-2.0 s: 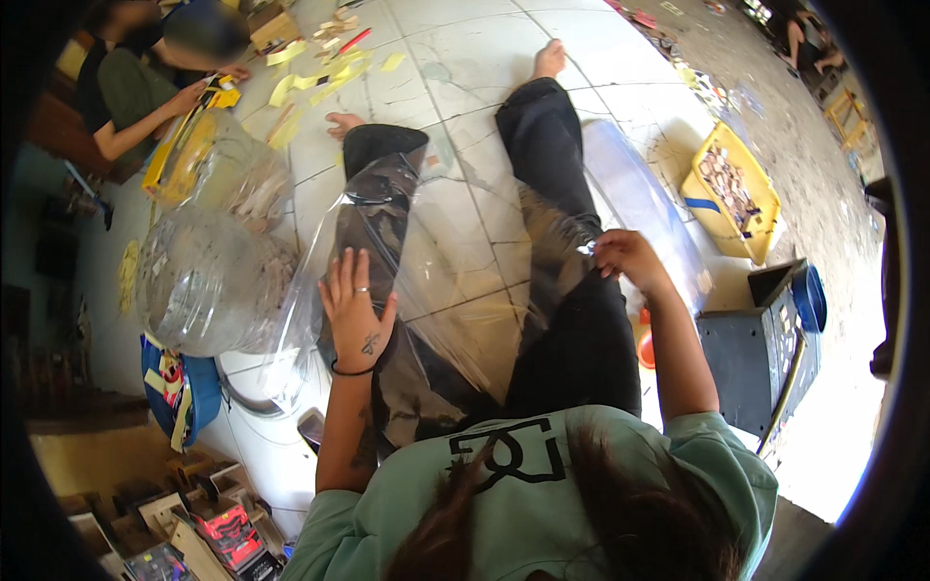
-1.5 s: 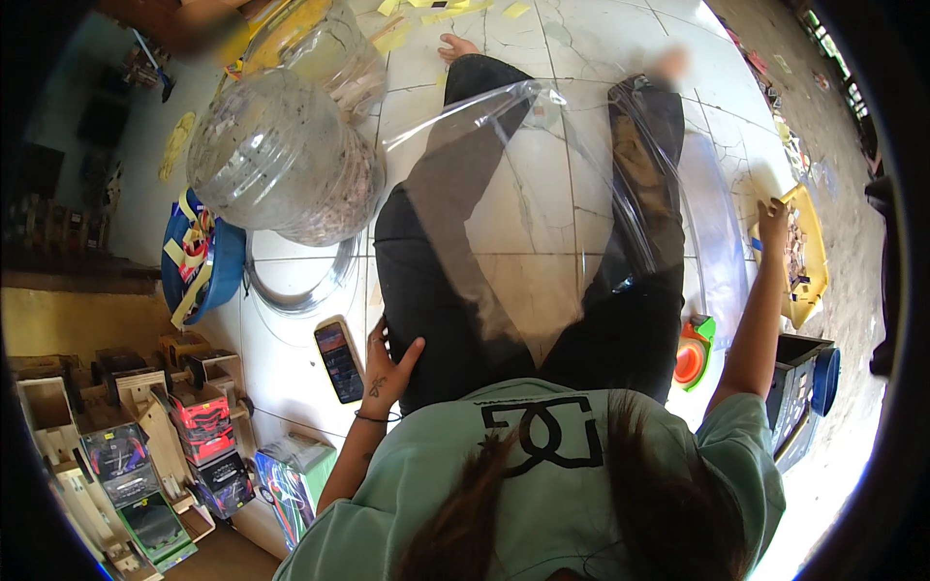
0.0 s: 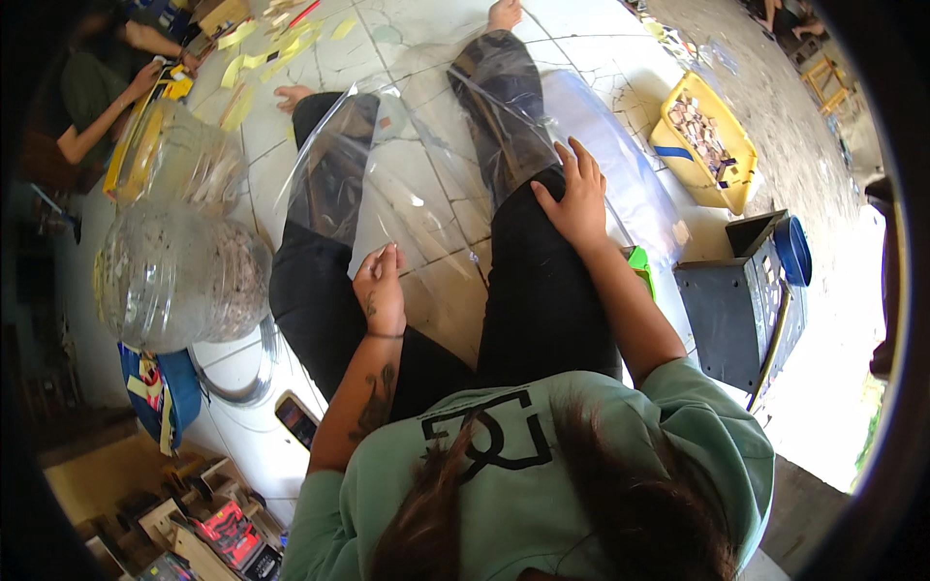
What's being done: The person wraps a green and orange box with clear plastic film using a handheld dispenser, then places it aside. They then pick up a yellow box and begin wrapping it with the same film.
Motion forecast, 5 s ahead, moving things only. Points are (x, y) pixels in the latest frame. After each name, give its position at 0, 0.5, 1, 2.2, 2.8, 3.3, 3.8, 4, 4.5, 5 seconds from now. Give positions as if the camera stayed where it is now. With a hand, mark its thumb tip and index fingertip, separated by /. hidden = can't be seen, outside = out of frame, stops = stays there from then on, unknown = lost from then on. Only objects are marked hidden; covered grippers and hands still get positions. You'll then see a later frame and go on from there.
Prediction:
clear plastic bag: (414, 182) (419, 168) (416, 158) (389, 161) (388, 193) (384, 221) (407, 235) (409, 208) (418, 215) (369, 225)
left hand: (389, 246)/(395, 248) (417, 238)/(427, 242) (422, 251)/(430, 256) (424, 264)/(436, 281) (407, 289)/(414, 290) (318, 229)/(321, 242) (339, 238)/(333, 256) (275, 239)/(282, 282) (329, 271)/(291, 248) (280, 209)/(270, 195)
right hand: (531, 186)/(555, 148) (457, 270)/(459, 248) (453, 285)/(464, 278) (459, 249)/(460, 245) (458, 161)/(461, 159) (448, 270)/(456, 262) (513, 157)/(512, 156) (566, 147)/(567, 114) (482, 107)/(474, 109) (419, 209)/(421, 61)

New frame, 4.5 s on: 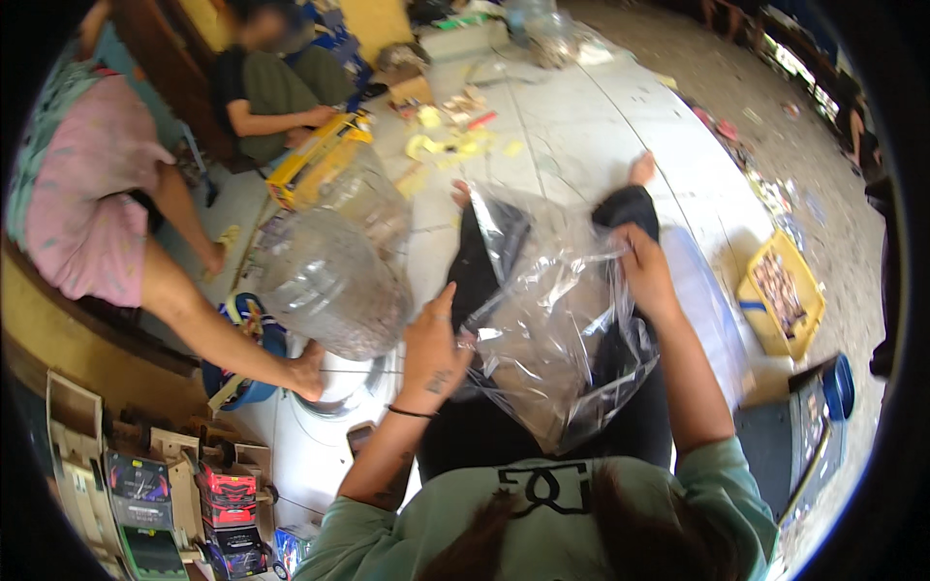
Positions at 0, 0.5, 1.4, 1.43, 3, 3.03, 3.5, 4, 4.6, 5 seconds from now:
clear plastic bag: (555, 312) (523, 309) (661, 97) (634, 150) hidden hidden (645, 178) (619, 225) (629, 214) (623, 216)
left hand: (484, 327)/(465, 300) (469, 270)/(464, 258) (606, 106)/(604, 96) (587, 148)/(585, 143) (645, 70)/(642, 62) (648, 90)/(644, 82) (634, 180)/(632, 167) (503, 279)/(475, 249) (516, 307)/(509, 296) (514, 307)/(509, 299)
right hand: (617, 246)/(611, 247) (566, 302)/(593, 207) (716, 122)/(705, 128) (710, 136)/(700, 141) unknown

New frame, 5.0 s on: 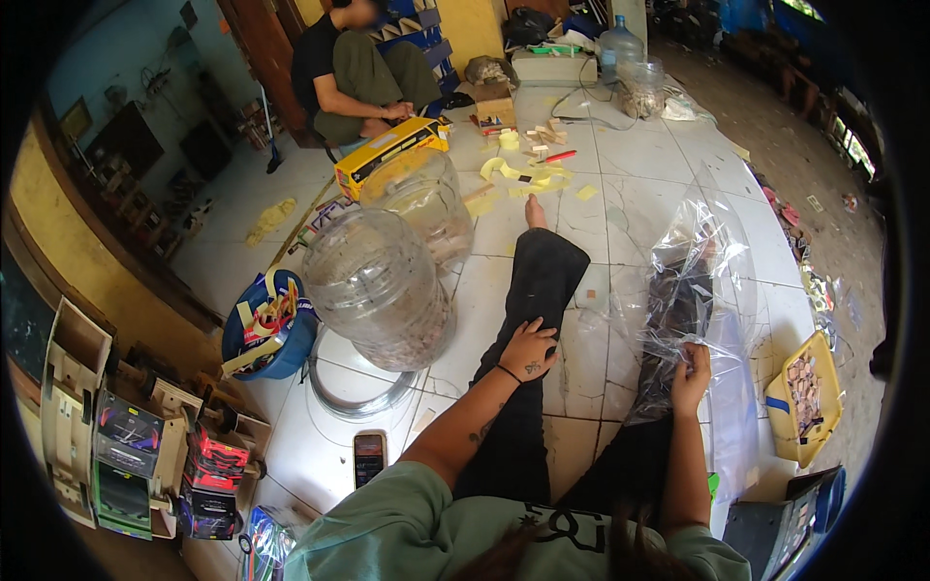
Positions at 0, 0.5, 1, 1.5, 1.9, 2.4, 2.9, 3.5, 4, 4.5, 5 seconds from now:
clear plastic bag: (683, 290) (673, 299) (678, 294) (684, 296) (684, 296) (680, 295) (679, 294) (684, 300) (692, 301) (683, 304) (684, 312)
yellow box-shaped toy bus: (391, 155) (391, 155) (391, 155) (391, 155) (391, 155) (391, 155) (391, 155) (391, 155) (391, 155) (468, 174) (468, 182)
left hand: (555, 355)/(552, 346) (556, 355)/(552, 346) (558, 355)/(553, 347) (558, 355)/(553, 346) (557, 354)/(554, 345) (558, 354)/(553, 346) (555, 354)/(557, 331) (537, 255)/(546, 206) (508, 232)/(501, 188) (469, 195)/(491, 164) (465, 183)/(514, 158)
right hand: (684, 365)/(685, 348) (685, 362)/(686, 347) (687, 363)/(687, 348) (691, 364)/(691, 347) (690, 363)/(689, 348) (689, 363)/(687, 349) (688, 365)/(686, 349) (685, 364)/(686, 350) (686, 366)/(687, 352) (695, 363)/(694, 354) (712, 368)/(713, 363)

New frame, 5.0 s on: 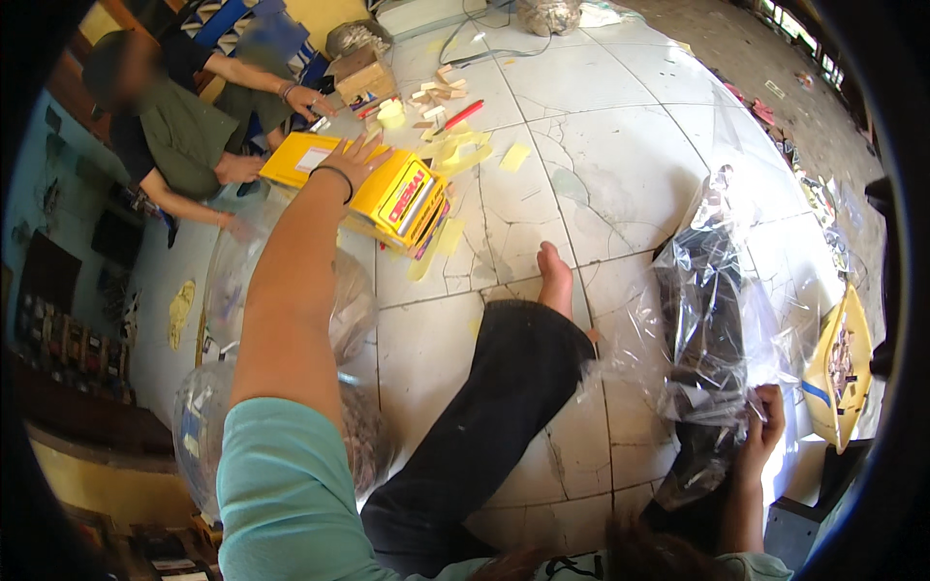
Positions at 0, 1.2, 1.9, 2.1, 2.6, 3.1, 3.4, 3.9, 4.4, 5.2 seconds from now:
clear plastic bag: (705, 327) (706, 336) (708, 337) (711, 335) (710, 331) (721, 325) (774, 346) (810, 465) (790, 510) (791, 529)
yellow box-shaped toy bus: (360, 184) (360, 186) (433, 191) (439, 185) (459, 191) (477, 90) (557, 56) (649, 495) outside (613, 569)
left hand: (338, 214)/(395, 149) (444, 199)/(437, 202) (553, 198)/(543, 170) (444, 219)/(475, 129) (455, 227)/(495, 139) (462, 51)/outside outside (678, 391)/(419, 325) (673, 510)/(432, 562) unknown
right hand: (750, 408)/(752, 402) (755, 407)/(753, 403) (756, 408)/(754, 405) (761, 409)/(758, 408) (758, 412)/(756, 410) (750, 404)/(749, 396) (830, 419)/(836, 403) unknown

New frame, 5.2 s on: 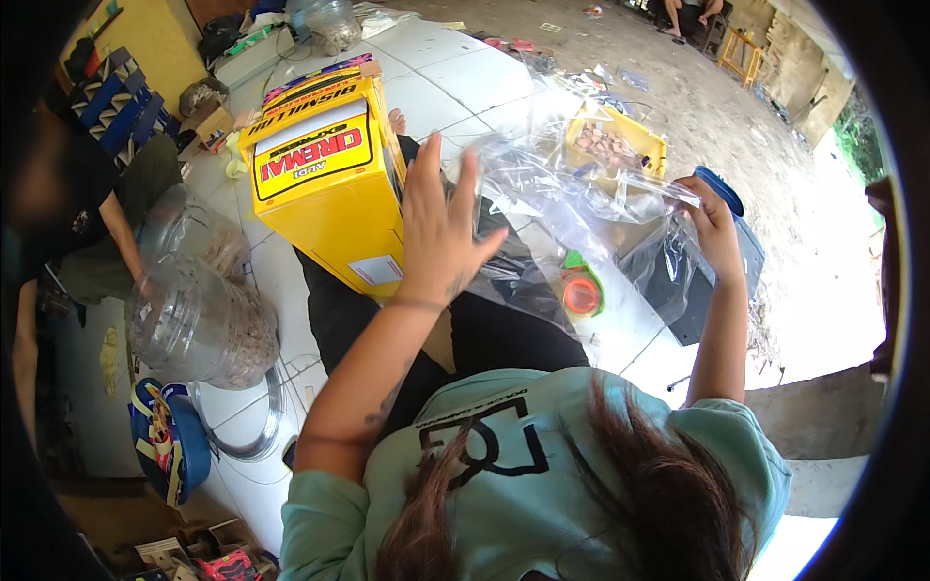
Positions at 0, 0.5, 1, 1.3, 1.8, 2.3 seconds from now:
clear plastic bag: (581, 211) (559, 137) outside (288, 10) (315, 66) (320, 120)
left hand: (495, 228)/(464, 161) (469, 56)/(453, 48) unknown
right hand: (685, 203)/(674, 187) (627, 51)/(629, 34) unknown

